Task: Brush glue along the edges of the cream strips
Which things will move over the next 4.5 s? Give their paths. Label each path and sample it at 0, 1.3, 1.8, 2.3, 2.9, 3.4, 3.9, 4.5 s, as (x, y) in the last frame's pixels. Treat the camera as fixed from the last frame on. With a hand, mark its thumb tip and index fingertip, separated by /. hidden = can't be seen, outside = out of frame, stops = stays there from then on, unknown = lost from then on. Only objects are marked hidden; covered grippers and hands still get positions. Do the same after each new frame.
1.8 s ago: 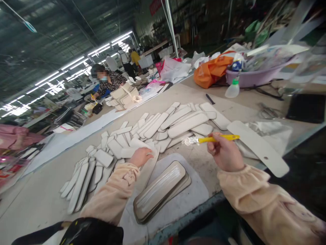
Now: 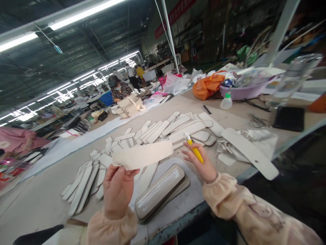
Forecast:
yellow glue brush: (194, 148) (180, 164) (181, 164) (182, 163) (161, 188) (182, 168) (185, 165) (183, 163)
thin cream strip: (143, 154) (159, 190) (160, 189) (158, 190) (159, 189) stops
left hand: (124, 167)/(120, 164) (139, 210)/(138, 222) (140, 208)/(139, 221) (142, 206)/(139, 223) (144, 206)/(139, 224) (143, 207)/(139, 220) (141, 209)/(138, 201) (141, 209)/(138, 201)
right hand: (189, 153)/(192, 149) (174, 170)/(178, 167) (174, 170)/(178, 166) (177, 169)/(179, 166) (163, 199)/(162, 195) (178, 177)/(179, 171) (178, 171)/(182, 166) (179, 171)/(180, 167)

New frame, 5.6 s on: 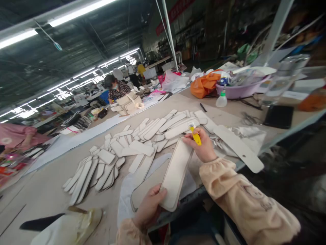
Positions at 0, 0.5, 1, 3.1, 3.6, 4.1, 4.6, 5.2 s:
yellow glue brush: (195, 135) (203, 136) (201, 136) (220, 138) (195, 156) (169, 176) (142, 191) (176, 164)
thin cream strip: (176, 174) (185, 176) (187, 177) (152, 122) (156, 127) stops
dark-edged beige backing piece: (176, 175) (187, 177) (188, 178) (153, 121) hidden hidden hidden hidden
left hand: (168, 189)/(173, 189) (183, 195)/(185, 191) (184, 198)/(187, 193) (157, 116)/(155, 119) (148, 127)/(147, 128) (130, 211)/(133, 206) (133, 212)/(135, 207) (133, 212)/(135, 209)
right hand: (185, 140)/(194, 135) (191, 140)/(201, 135) (189, 142)/(199, 137) (211, 145)/(216, 141) unknown

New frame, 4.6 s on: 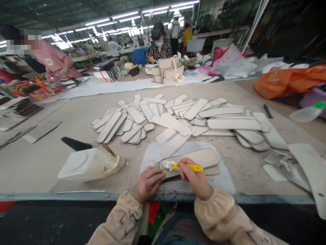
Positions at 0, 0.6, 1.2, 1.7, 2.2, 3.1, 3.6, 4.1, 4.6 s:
yellow glue brush: (183, 167) (235, 160) (207, 166) (235, 161) (236, 157) hidden hidden (301, 163) (260, 160)
thin cream strip: (176, 124) (176, 124) (176, 124) (176, 124) (176, 124) hidden hidden hidden (191, 168)
right hand: (182, 163)/(180, 168) (230, 156)/(226, 159) (205, 161)/(203, 166) (231, 157)/(226, 160) (235, 153)/(231, 158) unknown

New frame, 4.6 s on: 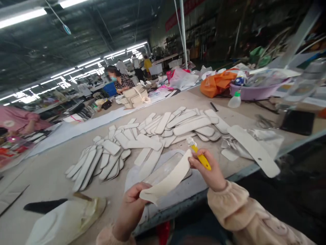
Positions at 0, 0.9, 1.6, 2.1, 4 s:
yellow glue brush: (199, 154) (185, 156) (185, 155) (186, 152) (191, 148)
thin cream strip: (168, 181) (164, 176) (164, 179) (163, 178) (165, 173)
left hand: (152, 196)/(148, 195) (140, 187)/(137, 185) (144, 187)/(139, 184) (145, 186)/(139, 184) (140, 191)/(136, 187)
right hand: (192, 160)/(199, 156) (178, 161)/(183, 159) (179, 160)/(182, 158) (179, 160)/(181, 158) (181, 155)/(189, 149)

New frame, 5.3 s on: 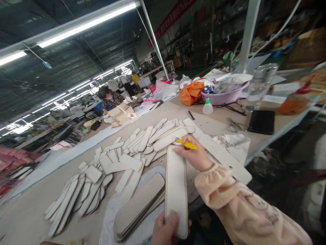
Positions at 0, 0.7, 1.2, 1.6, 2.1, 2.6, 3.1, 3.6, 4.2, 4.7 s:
yellow glue brush: (185, 144) (186, 146) (184, 146) (180, 149) (178, 151) (178, 154) (188, 142) (178, 146) (143, 193) (123, 214)
thin cream strip: (176, 191) (179, 188) (179, 188) (180, 195) (181, 197) (184, 197) (142, 153) (145, 140) stops
dark-edged beige backing piece: (176, 192) (177, 192) (177, 192) (177, 200) (178, 203) (181, 203) (141, 153) hidden hidden hidden
left hand: (179, 211)/(180, 211) (180, 216)/(182, 213) (184, 222)/(185, 217) (166, 214)/(183, 214) (180, 216)/(186, 212) (178, 203)/(185, 203) (143, 148)/(144, 150) (135, 139)/(134, 139) (111, 243)/(113, 234) (112, 243)/(115, 237)
right hand: (175, 149)/(183, 145) (174, 152)/(183, 147) (173, 152)/(182, 147) (171, 153)/(179, 149) (169, 157)/(177, 153) (169, 159)/(177, 157) (181, 146)/(186, 145) (171, 150)/(175, 147) (141, 193)/(141, 193) (121, 208)/(125, 214)

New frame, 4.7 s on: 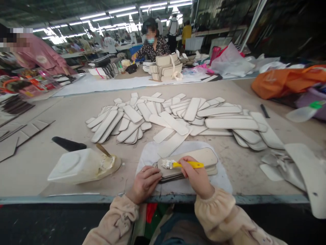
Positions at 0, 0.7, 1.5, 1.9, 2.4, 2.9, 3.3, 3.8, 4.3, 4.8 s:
yellow glue brush: (183, 165) (200, 177) (219, 169) (186, 172) (194, 169) (231, 170) (248, 168) (292, 141) (305, 147) (295, 148)
left hand: (159, 178)/(164, 176) (158, 177)/(164, 175) (159, 177)/(162, 176) (158, 177)/(162, 176) (159, 177)/(164, 176) (159, 178)/(164, 176) (160, 178)/(165, 177) (180, 134)/(177, 131) (187, 133)/(184, 129) (183, 132)/(182, 132)
right hand: (183, 159)/(181, 165) (197, 177)/(198, 181) (212, 165)/(210, 169) (187, 168)/(186, 176) (193, 165)/(190, 171) (229, 167)/(223, 172) (244, 162)/(239, 168) (293, 134)/(280, 137) (304, 141)/(293, 145) (292, 142)/(283, 146)

